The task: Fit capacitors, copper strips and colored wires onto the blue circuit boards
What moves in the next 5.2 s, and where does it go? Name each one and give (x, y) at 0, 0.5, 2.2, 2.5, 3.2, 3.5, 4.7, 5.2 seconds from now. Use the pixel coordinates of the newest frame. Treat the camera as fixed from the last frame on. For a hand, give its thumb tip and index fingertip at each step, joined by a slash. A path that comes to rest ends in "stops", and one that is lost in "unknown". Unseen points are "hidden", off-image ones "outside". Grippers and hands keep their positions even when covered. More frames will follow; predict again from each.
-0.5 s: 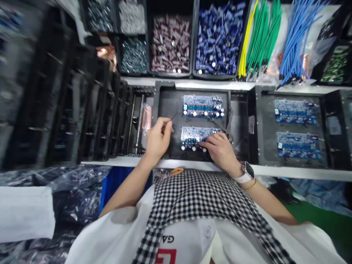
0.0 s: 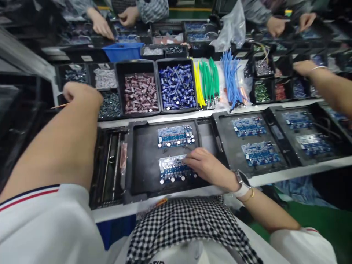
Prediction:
yellow wire: hidden hidden (248, 67) (249, 56) (175, 138) (167, 143) (162, 146) (163, 142)
green wire: hidden hidden (248, 61) (245, 47) (169, 128) (162, 139) (152, 148) (155, 147)
blue wire: hidden hidden (256, 44) (275, 24) (172, 118) (160, 126) (156, 133) (163, 131)
left hand: (112, 83)/(100, 91) (147, 76)/(139, 77) (199, 98)/(196, 102) (215, 87)/(212, 85) (155, 155)/(156, 160) (145, 155)/(151, 160) (142, 163)/(144, 167) (146, 162)/(149, 162)
right hand: (193, 164)/(184, 162) (200, 99)/(202, 99) (242, 71)/(239, 75) (224, 72)/(227, 74) (185, 129)/(183, 121) (173, 130)/(170, 126) (173, 135)/(175, 135) (170, 133)/(175, 136)

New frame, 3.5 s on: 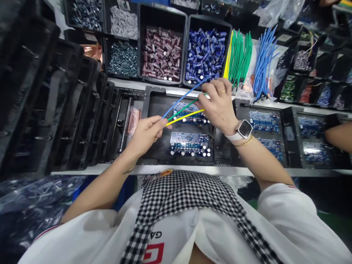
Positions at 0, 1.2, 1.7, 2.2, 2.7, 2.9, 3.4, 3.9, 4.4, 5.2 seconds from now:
yellow wire: (185, 116) (178, 119) (178, 116) (179, 116) (180, 116) (178, 117) (176, 120) (173, 122) (174, 122) (168, 124)
green wire: (183, 109) (168, 118) (171, 119) (172, 120) (172, 120) (171, 121) (170, 123) (169, 124) (170, 123) (160, 131)
blue wire: (186, 94) (176, 104) (184, 104) (183, 106) (184, 106) (183, 108) (180, 112) (177, 116) (177, 115) (161, 129)
left hand: (167, 120)/(170, 128) (156, 129)/(157, 135) (160, 130)/(161, 131) (162, 133)/(164, 124) (162, 134)/(164, 124) (162, 135)/(163, 126) (159, 138)/(161, 129) (158, 136)/(162, 125) (161, 136)/(163, 134) (155, 139)/(157, 129)
right hand: (198, 102)/(193, 98) (194, 109)/(194, 110) (188, 108)/(191, 113) (192, 107)/(188, 110) (192, 107)/(189, 110) (191, 108)/(188, 111) (191, 110)/(188, 107) (193, 107)/(193, 110) (197, 107)/(197, 111) (226, 72)/(224, 78)

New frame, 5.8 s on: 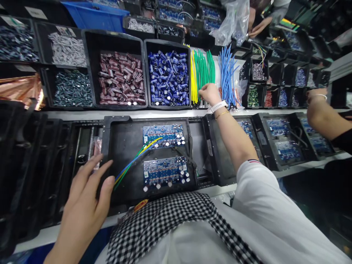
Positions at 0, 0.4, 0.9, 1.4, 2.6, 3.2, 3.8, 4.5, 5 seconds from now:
yellow wire: hidden (207, 66) (239, 67) (234, 69) (173, 181) (169, 181) (140, 181) (148, 174) (147, 172)
green wire: hidden hidden (239, 74) (237, 76) (172, 220) (126, 199) (129, 197) (129, 197) (141, 172)
blue wire: hidden hidden hidden hidden (159, 165) (163, 144) (157, 153) (167, 153) (170, 155)
left hand: (112, 180)/(115, 159) (111, 178)/(115, 162) (115, 176)/(118, 165) (118, 179)/(123, 168) (137, 182)/(134, 185) (126, 155)/(133, 151) (141, 156)/(148, 156) (129, 157)/(131, 152) (137, 142)/(128, 151)
right hand: (202, 92)/(201, 92) (213, 91)/(214, 90) (227, 93)/(229, 93) (226, 85)/(229, 87) (177, 175)/(167, 160) (150, 181)/(159, 185) (162, 181)/(172, 181) (170, 172)/(176, 172) (161, 183)/(165, 181)

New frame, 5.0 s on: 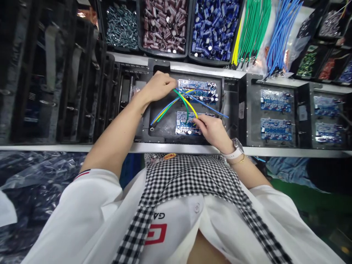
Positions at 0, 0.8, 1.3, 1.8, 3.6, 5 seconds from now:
yellow wire: (188, 103) (184, 103) (185, 105) (180, 98) stops
green wire: (184, 102) (180, 105) (179, 108) (174, 101) stops
blue wire: (203, 103) (194, 96) (196, 98) hidden hidden (180, 94)
white paper sheet: (7, 209) (7, 209) (7, 209) (7, 209) outside (96, 228)
left hand: (176, 84)/(167, 91) (177, 76)/(179, 82) (182, 88)/(181, 88) (168, 87)/(172, 88) (49, 193)/(39, 178) (140, 140)/(139, 131)
right hand: (196, 121)/(196, 124) (205, 116)/(205, 117) (206, 118)/(205, 118) (186, 116)/(188, 94) (192, 150)/(182, 130) (246, 136)/(253, 128)

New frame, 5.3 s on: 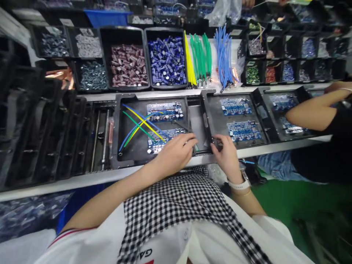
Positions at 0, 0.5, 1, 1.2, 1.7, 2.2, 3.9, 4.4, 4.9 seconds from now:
black tray with two blue circuit boards: (237, 121) (229, 120) (227, 117) (185, 123) (154, 127) (152, 128) (138, 115) stops
left hand: (191, 149)/(198, 143) (208, 126)/(204, 108) (184, 125)/(181, 101) (135, 133)/(131, 106) (108, 135)/(106, 113) (108, 133)/(106, 114) unknown
right hand: (212, 145)/(212, 138) (257, 121)/(259, 120) (259, 120)/(258, 117) (224, 126)/(225, 119) (191, 128)/(192, 123) (190, 131)/(190, 124) (176, 103)/(171, 106) (172, 104)/(174, 107) (167, 113)/(164, 110)

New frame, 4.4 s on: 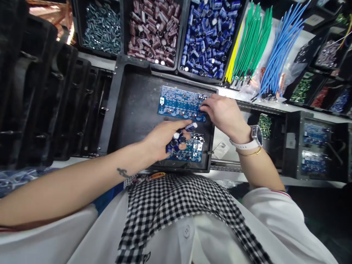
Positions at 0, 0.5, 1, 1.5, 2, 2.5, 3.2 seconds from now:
handful of blue capacitors: (180, 139) (183, 143) (180, 150) (183, 136) (187, 141) (186, 139) (186, 135)
blue capacitor: (191, 126) (192, 128) (199, 115) stops
blue capacitor: hidden hidden hidden (200, 114) (209, 112) (208, 111) (205, 113)
left hand: (190, 121)/(190, 125) (192, 124)/(192, 128) (189, 139)/(193, 139) (194, 118)/(194, 127) (193, 128)/(199, 130) (190, 123)/(197, 131) (192, 120)/(194, 134)
right hand: (201, 107)/(201, 109) (197, 126)/(193, 118) (202, 118)/(199, 115) (201, 124)/(199, 112) (210, 113)/(206, 110) (207, 113)/(204, 110) (208, 121)/(204, 109)

